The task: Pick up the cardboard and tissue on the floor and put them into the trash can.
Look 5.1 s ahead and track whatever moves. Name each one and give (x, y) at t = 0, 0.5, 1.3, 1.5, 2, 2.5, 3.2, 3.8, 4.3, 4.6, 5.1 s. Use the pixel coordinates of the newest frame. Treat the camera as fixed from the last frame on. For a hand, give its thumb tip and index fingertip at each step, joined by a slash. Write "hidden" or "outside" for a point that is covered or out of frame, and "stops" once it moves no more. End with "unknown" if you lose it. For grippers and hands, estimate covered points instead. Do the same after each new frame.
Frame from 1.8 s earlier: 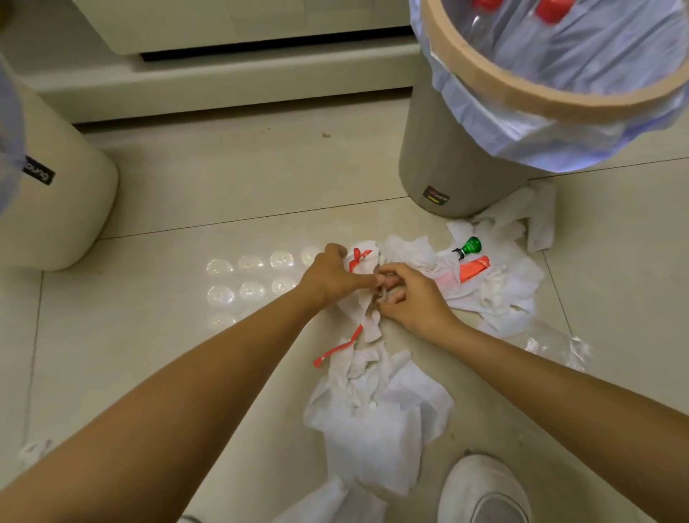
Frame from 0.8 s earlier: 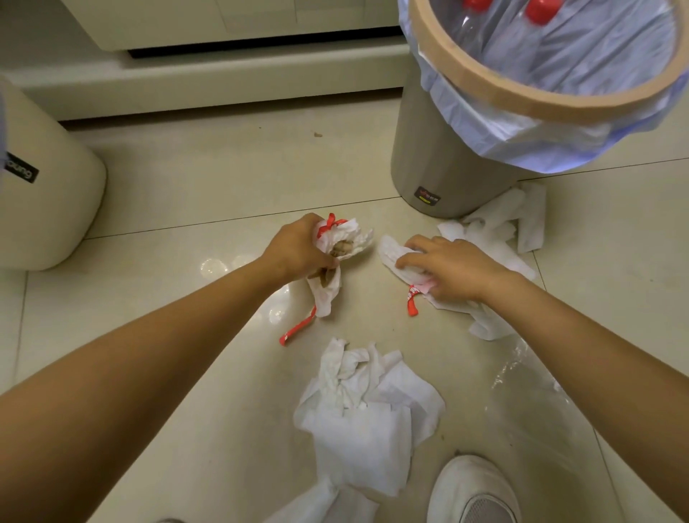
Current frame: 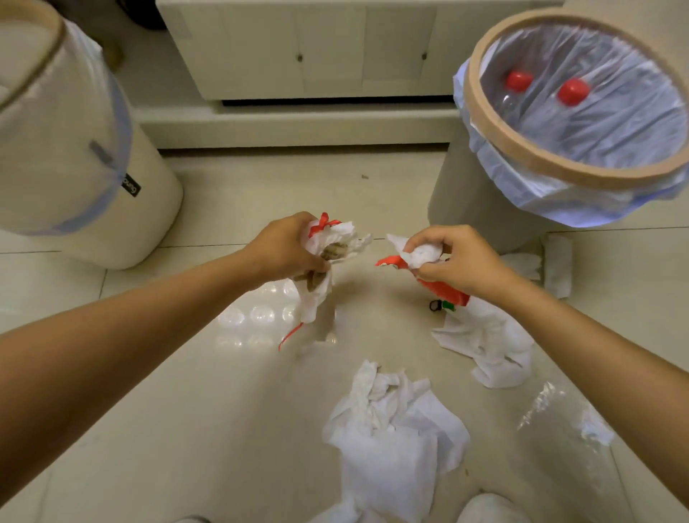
bunch of tissue and cardboard with red strip: (328, 253) (140, 157) outside outside stops
tissue with red wrapper: (424, 262) (288, 169) outside outside outside (18, 132) hidden hidden hidden hidden hidden
small twisted white tissue: (372, 390) (372, 390) (372, 390) (372, 390) (372, 390) (372, 390) (372, 390) (391, 390) (377, 397) (378, 377) (376, 369)
tissue wad with green pull-ring cap: (484, 338) (484, 338) (484, 338) (484, 338) (484, 338) (484, 338) (484, 338) (484, 338) (491, 348) (489, 344) (464, 352)
folded white tissue strip: (522, 264) (522, 264) (522, 264) (522, 264) (522, 264) (522, 264) (522, 264) (522, 264) (522, 264) (522, 264) (511, 291)
left hand: (333, 263)/(323, 228) (182, 172)/(165, 123) outside outside outside outside (224, 151)/(213, 113) (408, 409)/(384, 366) (389, 369)/(386, 373) (389, 343)/(385, 345) (382, 328)/(377, 333)
right hand: (414, 270)/(405, 254) (271, 179)/(255, 149) outside outside outside (3, 103)/(26, 105) (280, 218)/(276, 222) (421, 330)/(410, 328) (457, 309)/(456, 290) (459, 342)/(466, 290) (452, 315)/(462, 321)

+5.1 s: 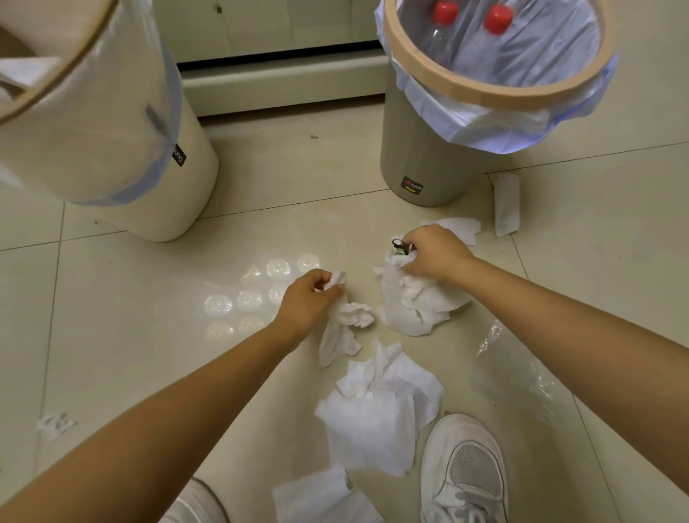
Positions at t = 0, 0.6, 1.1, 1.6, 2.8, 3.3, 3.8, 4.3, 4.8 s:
small twisted white tissue: (342, 321) (268, 231) outside (27, 71) hidden hidden hidden hidden hidden
tissue wad with green pull-ring cap: (418, 291) (348, 247) (288, 204) (68, 57) (19, 73) outside stops
folded white tissue strip: (458, 229) hidden hidden (319, 217) (319, 217) (319, 217) (324, 217) (327, 232) (490, 191)
folded rectangular tissue: (506, 203) (506, 203) (506, 203) (506, 203) (506, 203) (506, 203) (506, 203) (506, 203) (494, 220)
left hand: (341, 281)/(337, 287) (260, 195)/(263, 198) outside outside outside outside/(12, 18) (242, 193)/(250, 193) (290, 229)/(294, 227) (312, 214)/(317, 214)
right hand: (407, 261)/(417, 264) (348, 214)/(363, 214) (278, 177)/(283, 175) outside (11, 35)/(9, 21) (165, 84)/(163, 83) (339, 233)/(323, 215) (347, 233)/(334, 225) (491, 213)/(491, 200)

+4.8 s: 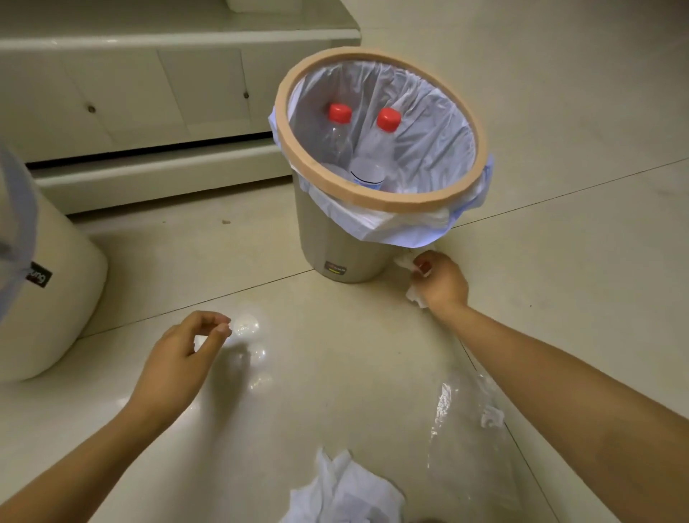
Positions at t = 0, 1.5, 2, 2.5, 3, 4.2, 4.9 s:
folded white tissue strip: (411, 263) (352, 317) (274, 323) outside outside outside hidden
folded rectangular tissue: (420, 291) (380, 346) (303, 345) outside outside outside hidden
clear plastic bag: (468, 431) (401, 394) (285, 375) outside outside outside hidden
left hand: (224, 324)/(230, 322) (348, 448)/(353, 446) (252, 385)/(238, 392) outside outside outside (39, 358)/(24, 313)
right hand: (415, 285)/(413, 272) (361, 343)/(361, 331) (298, 349)/(289, 340) outside outside outside (98, 342)/(74, 303)

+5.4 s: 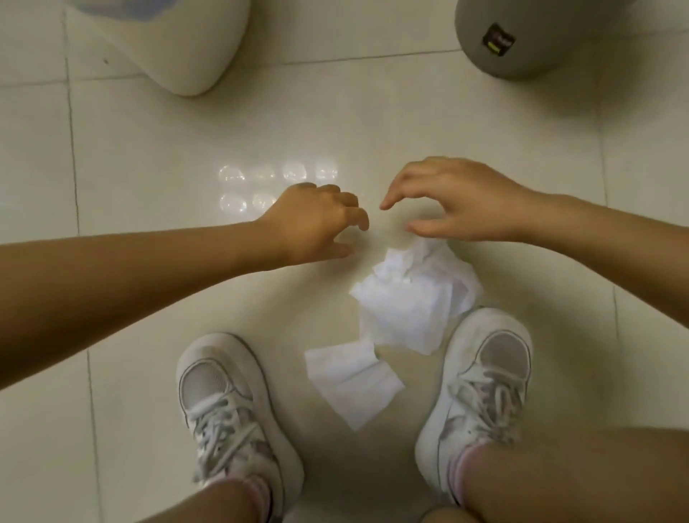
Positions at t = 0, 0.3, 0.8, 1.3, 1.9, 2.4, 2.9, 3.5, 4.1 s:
large pile of white tissues: (415, 297) (413, 303) (415, 315) (414, 287) (401, 228) (353, 251) (370, 253) (318, 93) outside
flat white tissue sheet: (353, 380) (353, 380) (353, 380) (353, 380) (353, 380) (346, 317) (349, 291) (212, 34) hidden
left hand: (357, 243)/(369, 219) (370, 302)/(380, 258) (377, 332)/(395, 280) (361, 267)/(371, 256) (374, 214)/(378, 204) (316, 310)/(319, 259) (318, 285)/(333, 264) (247, 100)/(250, 68) outside
right hand: (407, 224)/(383, 206) (409, 286)/(387, 262) (415, 311)/(397, 268) (412, 259)/(411, 257) (393, 189)/(398, 185) (378, 268)/(349, 202) (379, 243)/(366, 215) (351, 44)/(358, 45) unknown

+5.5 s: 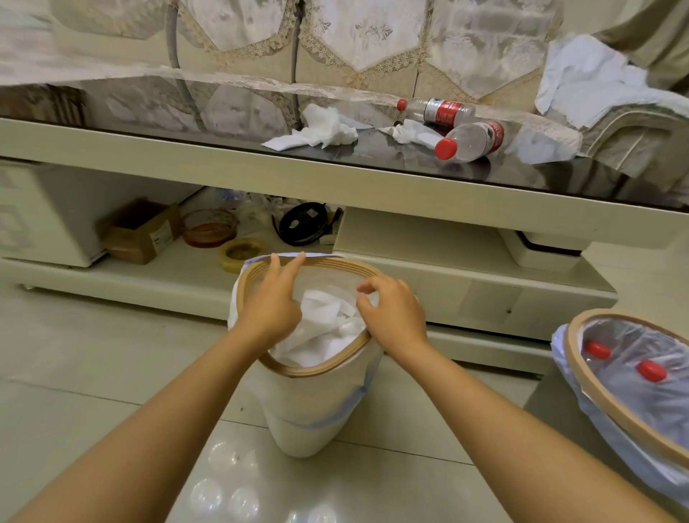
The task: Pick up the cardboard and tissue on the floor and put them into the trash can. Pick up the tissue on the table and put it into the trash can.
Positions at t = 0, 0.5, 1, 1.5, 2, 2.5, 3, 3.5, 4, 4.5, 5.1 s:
white trash can with tan rim: (310, 356) (317, 356) (343, 359) (446, 375) (476, 380) (444, 373) (425, 360) stops
crumpled white tissue with long tail: (318, 129) (318, 129) (318, 129) (318, 129) (318, 129) (318, 129) (318, 129) (318, 129) (318, 129) (326, 121) (333, 132)
left hand: (286, 304)/(301, 249) (292, 310)/(259, 270) (306, 343)/(298, 275) (409, 352)/(397, 291) (450, 355)/(433, 294) (417, 355)/(406, 290) (422, 329)/(431, 301) (403, 170)/(396, 159) (338, 80)/(333, 66) (342, 120)/(315, 99) (329, 129)/(331, 121)
right hand: (364, 292)/(357, 284) (356, 321)/(359, 284) (428, 313)/(428, 276) (507, 348)/(496, 327) (579, 349)/(577, 337) (520, 337)/(526, 318) (492, 322)/(495, 290) (455, 218)/(448, 190) (417, 98)/(410, 97) (417, 128)/(414, 124) (403, 134)/(400, 130)

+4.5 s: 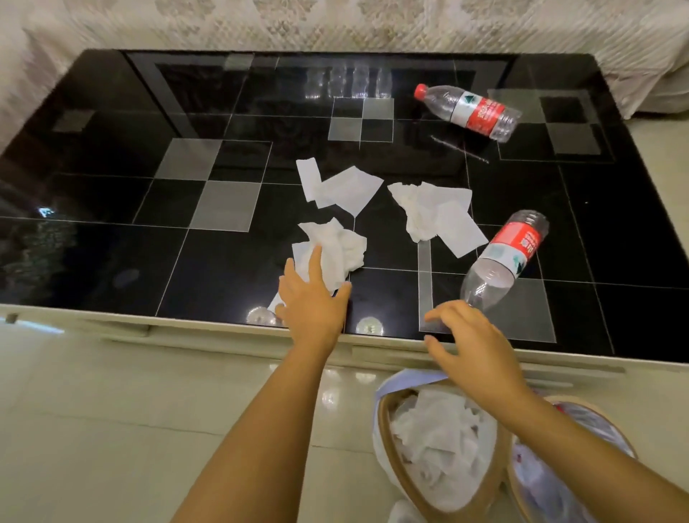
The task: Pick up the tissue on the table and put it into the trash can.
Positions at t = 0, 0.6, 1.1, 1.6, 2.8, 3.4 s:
crumpled white tissue with long tail: (328, 253) (337, 248) (338, 248) (359, 251) (440, 399) (474, 425)
partly crumpled white tissue: (436, 213) (436, 213) (436, 213) (420, 200) (496, 467) (498, 452)
left hand: (347, 278)/(313, 244) (333, 264)/(333, 243) (339, 253)/(335, 244) (359, 262)/(359, 248) (447, 423)/(439, 402) (464, 382)/(464, 392)
right hand: (429, 338)/(426, 323) (414, 322)/(411, 312) (426, 262)/(426, 245) (406, 227)/(425, 192) (490, 442)/(493, 442) (498, 415)/(491, 405)

